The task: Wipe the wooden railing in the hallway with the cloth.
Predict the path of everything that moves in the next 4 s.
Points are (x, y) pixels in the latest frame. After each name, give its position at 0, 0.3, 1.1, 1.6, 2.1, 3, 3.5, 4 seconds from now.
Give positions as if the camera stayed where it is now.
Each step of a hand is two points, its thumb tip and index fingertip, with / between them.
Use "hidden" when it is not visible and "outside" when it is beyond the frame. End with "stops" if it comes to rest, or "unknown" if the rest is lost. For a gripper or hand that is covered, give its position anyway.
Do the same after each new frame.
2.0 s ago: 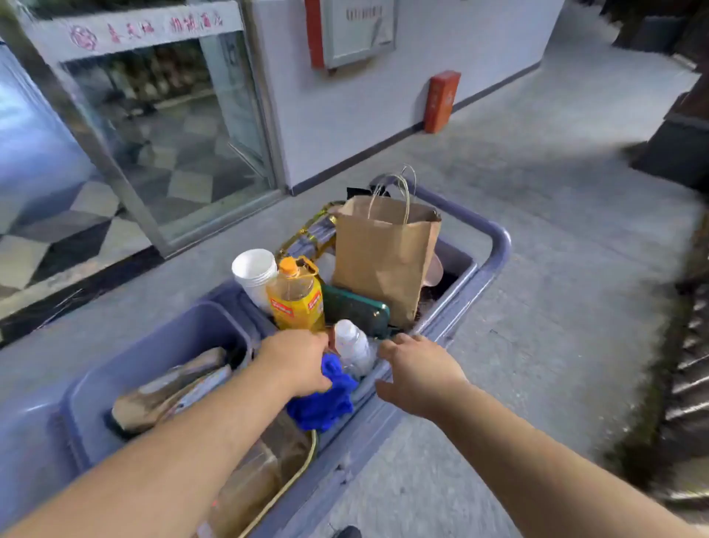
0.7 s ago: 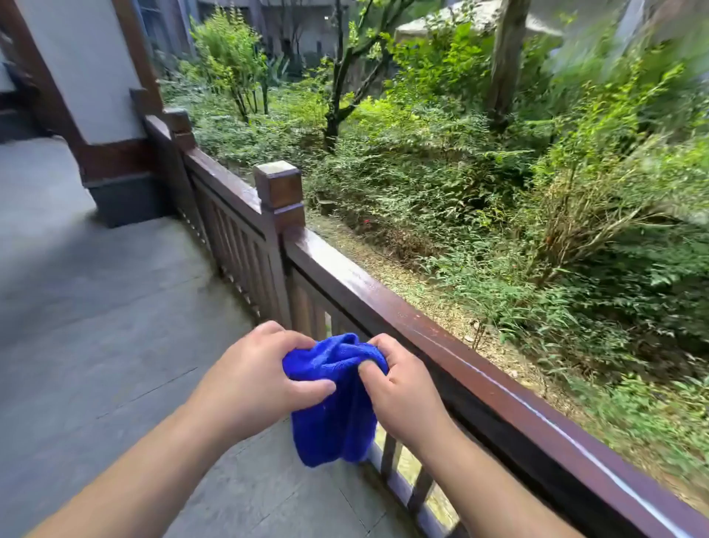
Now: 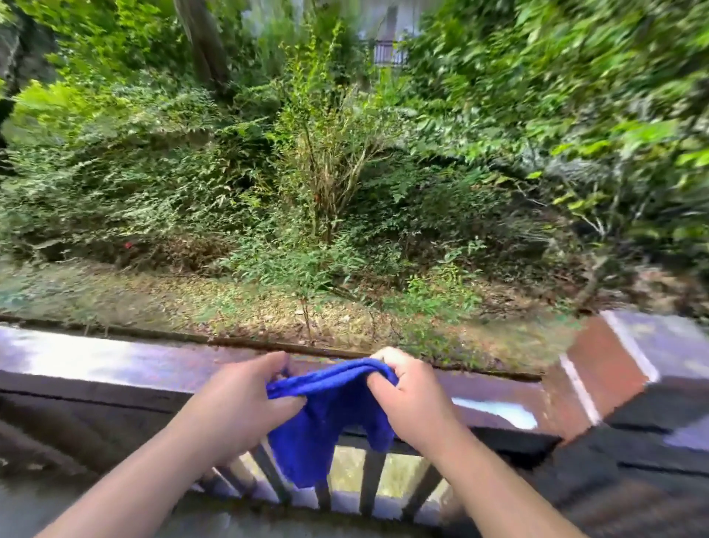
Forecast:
blue cloth: (327, 413) (421, 434) (499, 392) (489, 392) (441, 398) (307, 377) (236, 371) (278, 374)
left hand: (299, 402)/(293, 384) (394, 401)/(390, 385) (529, 413)/(530, 398) (511, 422)/(512, 413) (439, 412)/(446, 405) (310, 399)/(319, 394) (234, 385)/(244, 377) (312, 418)/(319, 407)
right hand: (376, 378)/(374, 384) (472, 415)/(473, 424) (542, 415)/(536, 379) (522, 415)/(525, 371) (498, 432)/(496, 381) (337, 417)/(343, 357) (336, 417)/(344, 361) (347, 425)/(357, 356)

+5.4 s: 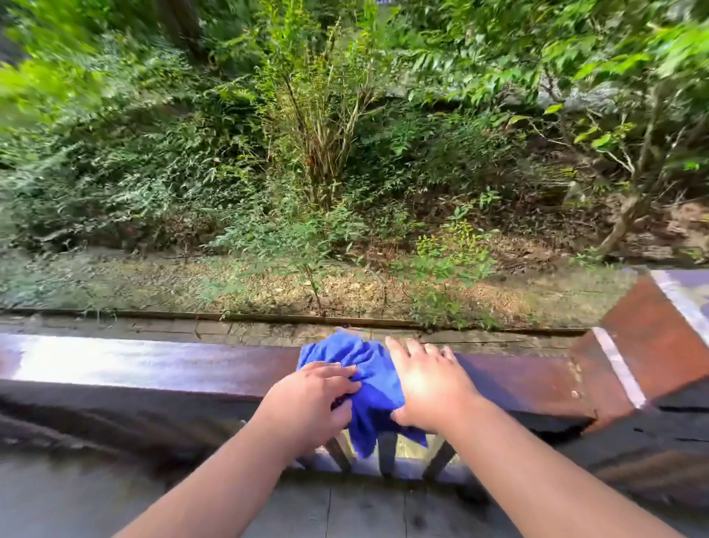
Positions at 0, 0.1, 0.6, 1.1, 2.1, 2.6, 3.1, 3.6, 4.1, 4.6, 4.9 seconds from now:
blue cloth: (360, 383) (324, 380) (202, 375) (106, 366) outside outside outside outside outside outside outside
left hand: (349, 400)/(362, 381) (315, 402)/(324, 381) (193, 394)/(205, 376) (95, 373)/(108, 363) outside outside outside outside outside outside outside
right hand: (392, 413)/(390, 333) (368, 416)/(369, 339) (250, 411)/(258, 346) (130, 402)/(150, 334) (5, 388)/(18, 325) outside outside outside outside outside outside

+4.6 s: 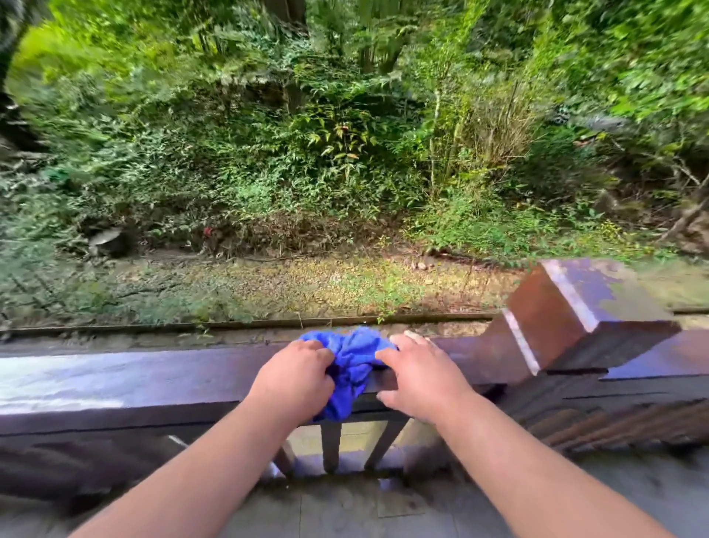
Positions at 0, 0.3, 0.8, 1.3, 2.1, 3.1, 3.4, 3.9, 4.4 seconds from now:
blue cloth: (347, 361) (344, 358) (389, 349) (384, 351) (157, 387) outside outside outside outside
left hand: (324, 375)/(323, 370) (348, 381)/(353, 350) (431, 370)/(449, 357) (419, 382)/(423, 383) (131, 423)/(161, 397) outside outside outside outside
right hand: (378, 396)/(379, 361) (374, 397)/(377, 324) (472, 375)/(465, 325) (427, 386)/(427, 315) (223, 420)/(230, 344) outside outside outside outside

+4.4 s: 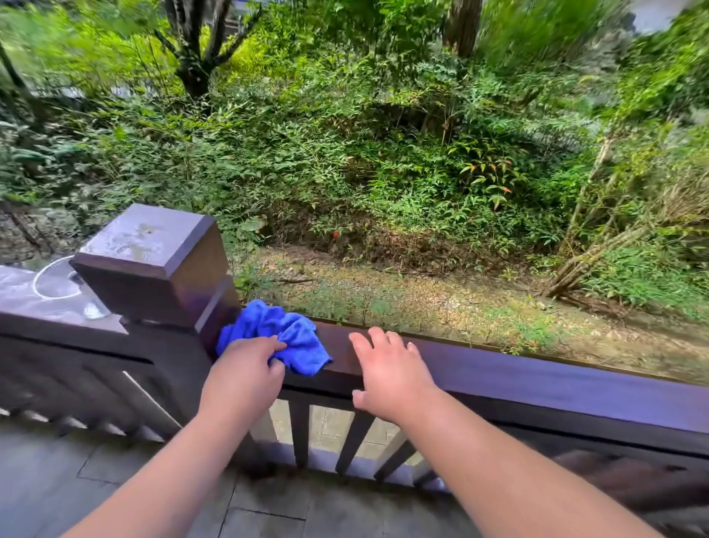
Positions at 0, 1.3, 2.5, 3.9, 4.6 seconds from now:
blue cloth: (277, 336) (568, 374) (668, 389) outside outside
left hand: (270, 360)/(281, 344) (609, 415)/(613, 398) outside/(704, 417) outside outside
right hand: (355, 391)/(357, 331) (619, 418)/(601, 392) outside/(708, 394) outside outside

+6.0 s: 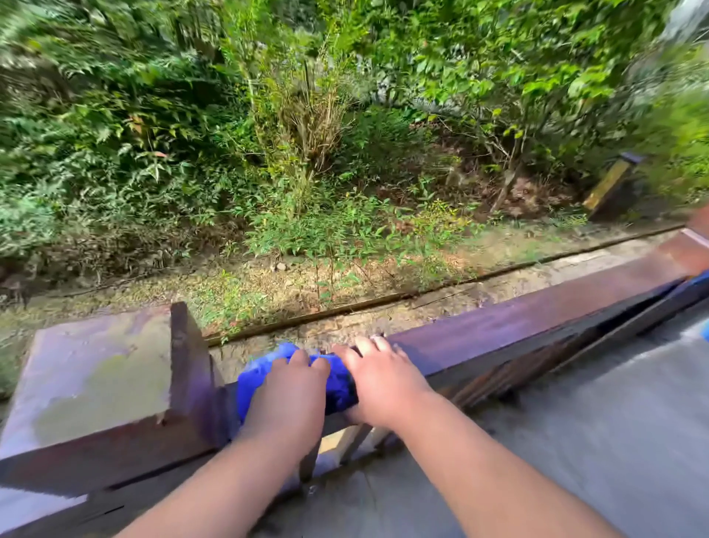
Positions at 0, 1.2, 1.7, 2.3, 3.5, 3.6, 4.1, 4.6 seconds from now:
blue cloth: (294, 377) (428, 338) (455, 327) (530, 307) (606, 280) (614, 279) (648, 268) (679, 232)
left hand: (302, 390)/(315, 378) (443, 357)/(449, 353) (475, 343)/(481, 343) (547, 322)/(549, 321) (623, 295)/(624, 296) (631, 292)/(632, 294) (662, 278)/(660, 278) (678, 229)/(684, 217)
right hand: (343, 413)/(338, 343) (474, 366)/(447, 311) (500, 357)/(481, 313) (573, 330)/(550, 286) (634, 301)/(610, 267) (639, 298)/(615, 265) (671, 284)/(646, 255) (676, 248)/(663, 223)

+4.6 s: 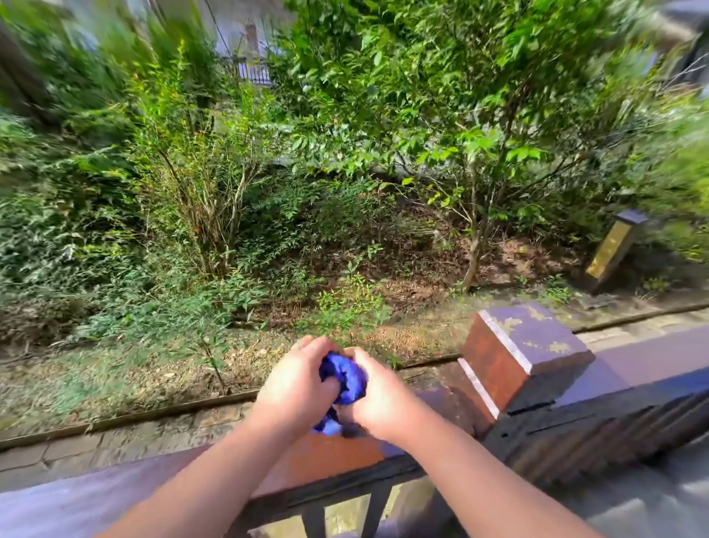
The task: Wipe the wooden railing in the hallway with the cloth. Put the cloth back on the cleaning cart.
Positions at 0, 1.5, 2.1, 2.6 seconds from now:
blue cloth: (340, 385) outside hidden hidden
left hand: (327, 382)/(341, 361) outside unknown
right hand: (338, 410)/(333, 364) outside unknown

